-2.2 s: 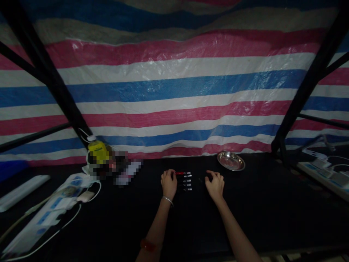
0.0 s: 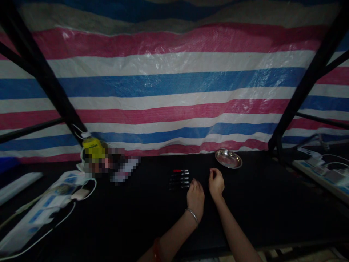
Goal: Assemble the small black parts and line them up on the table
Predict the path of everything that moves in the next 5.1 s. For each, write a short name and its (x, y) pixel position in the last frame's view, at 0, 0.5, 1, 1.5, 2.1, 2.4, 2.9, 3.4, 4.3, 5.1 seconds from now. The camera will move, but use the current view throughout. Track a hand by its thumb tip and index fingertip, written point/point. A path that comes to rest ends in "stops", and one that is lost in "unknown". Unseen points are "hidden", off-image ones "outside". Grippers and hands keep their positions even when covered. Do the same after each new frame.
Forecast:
left hand: (199, 190)/(203, 182) (194, 188)/(197, 181) (199, 188)/(202, 183) (194, 176)/(198, 175) (191, 174)/(191, 170) (192, 175)/(191, 171) (189, 174)/(189, 171) (172, 174)/(172, 169) (177, 171)/(177, 167) (176, 166)/(179, 174)
right hand: (213, 171)/(211, 170) (213, 170)/(211, 170) (213, 170)/(211, 169) (202, 169)/(199, 170) (196, 173)/(195, 175) (195, 174)/(195, 175) (191, 177)/(187, 175) (193, 170)/(190, 169) (190, 164)/(190, 159) (190, 165)/(189, 160)

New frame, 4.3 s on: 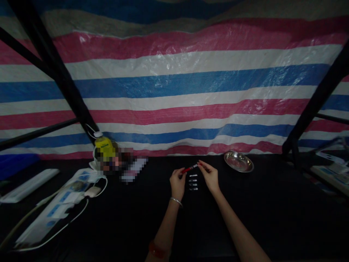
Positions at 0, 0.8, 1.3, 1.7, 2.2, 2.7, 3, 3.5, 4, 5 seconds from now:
left hand: (185, 173)/(186, 168) (185, 168)/(187, 175) (180, 168)/(181, 174) (181, 168)/(181, 171) (180, 170)/(180, 171) (180, 170)/(180, 171) (179, 171)/(180, 171) (172, 173)/(175, 172) (173, 180)/(176, 182) (175, 183)/(177, 184)
right hand: (199, 165)/(199, 161) (200, 166)/(198, 162) (196, 169)/(195, 166) (197, 170)/(196, 168) (198, 172)/(195, 169) (199, 173)/(195, 169) (200, 173)/(196, 169) (208, 182)/(204, 177) (208, 186)/(203, 182) (199, 194)/(197, 189)

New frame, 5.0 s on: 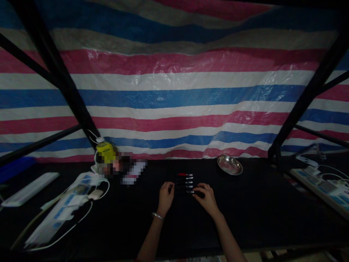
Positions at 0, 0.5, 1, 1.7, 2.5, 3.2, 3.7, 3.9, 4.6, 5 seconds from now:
black pen with silver tip: (185, 191) (186, 192) (186, 190) (195, 179) (185, 185) (185, 191) (185, 189) stops
left hand: (173, 186)/(175, 186) (173, 186)/(176, 186) (172, 182)/(174, 184) (171, 181)/(173, 182) (187, 186)/(188, 180) (185, 194)/(189, 192) (185, 191)/(190, 189) (184, 191)/(189, 188) (183, 190)/(185, 186) (183, 190)/(185, 187)
right hand: (195, 195)/(193, 190) (194, 195)/(193, 192) (195, 191)/(194, 189) (197, 182)/(196, 181) (191, 190)/(190, 189) (201, 178)/(197, 175) (202, 180)/(198, 172) (202, 180)/(197, 173) (194, 183)/(190, 181) (192, 185)/(190, 182)

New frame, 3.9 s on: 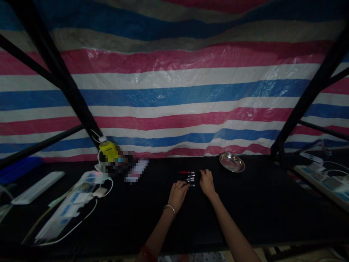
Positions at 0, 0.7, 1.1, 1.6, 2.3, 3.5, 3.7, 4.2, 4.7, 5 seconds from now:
black pen with silver tip: (187, 180) (187, 181) (187, 181) (188, 179) (200, 174) (189, 181) (189, 180) (187, 178) (185, 179) (186, 181)
left hand: (186, 188)/(191, 186) (186, 188)/(187, 183) (185, 187)/(187, 184) (186, 186)/(186, 183) (187, 185)/(183, 176) (186, 184)/(180, 171) (186, 183)/(184, 174) (183, 179)/(184, 177) stops
right hand: (204, 177)/(199, 171) (196, 181)/(192, 179) (194, 182)/(192, 179) (197, 176)/(197, 175) (202, 174)/(201, 173) (194, 181)/(193, 182) (194, 181)/(192, 183) (194, 178)/(193, 179) (212, 173)/(207, 174) (208, 173)/(205, 170)

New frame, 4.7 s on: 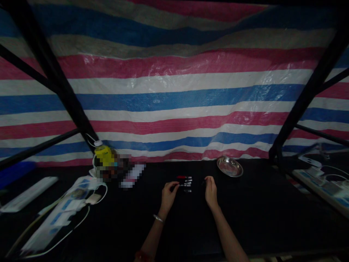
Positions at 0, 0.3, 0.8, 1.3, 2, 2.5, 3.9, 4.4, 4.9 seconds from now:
right hand: (209, 178)/(205, 179) (206, 178)/(203, 175) (198, 184)/(196, 181) (204, 181)/(200, 176) (208, 182)/(207, 171) (208, 181)/(207, 172) (209, 180)/(205, 177) (196, 185)/(193, 182) (194, 187)/(191, 181)

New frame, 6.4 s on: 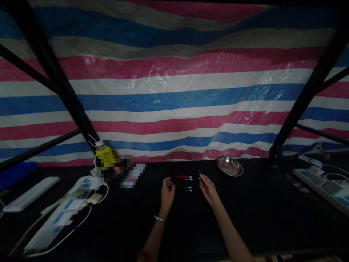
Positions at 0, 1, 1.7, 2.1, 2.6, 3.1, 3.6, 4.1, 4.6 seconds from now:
black pen with silver tip: (200, 175) (184, 183) stops
left hand: (173, 184)/(171, 179) (177, 183)/(177, 180) (176, 183)/(177, 181) (176, 183)/(177, 181) (176, 184)/(177, 182) (176, 185)/(178, 184) (177, 185)/(179, 185) (176, 185)/(178, 185) (175, 185)/(175, 180)
right hand: (202, 177)/(201, 176) (197, 181)/(195, 179) (206, 181)/(202, 175) (207, 181)/(203, 174) (197, 187)/(192, 182) (196, 187)/(192, 184) (198, 187)/(196, 184) (199, 183)/(198, 182) (192, 181)/(190, 179)

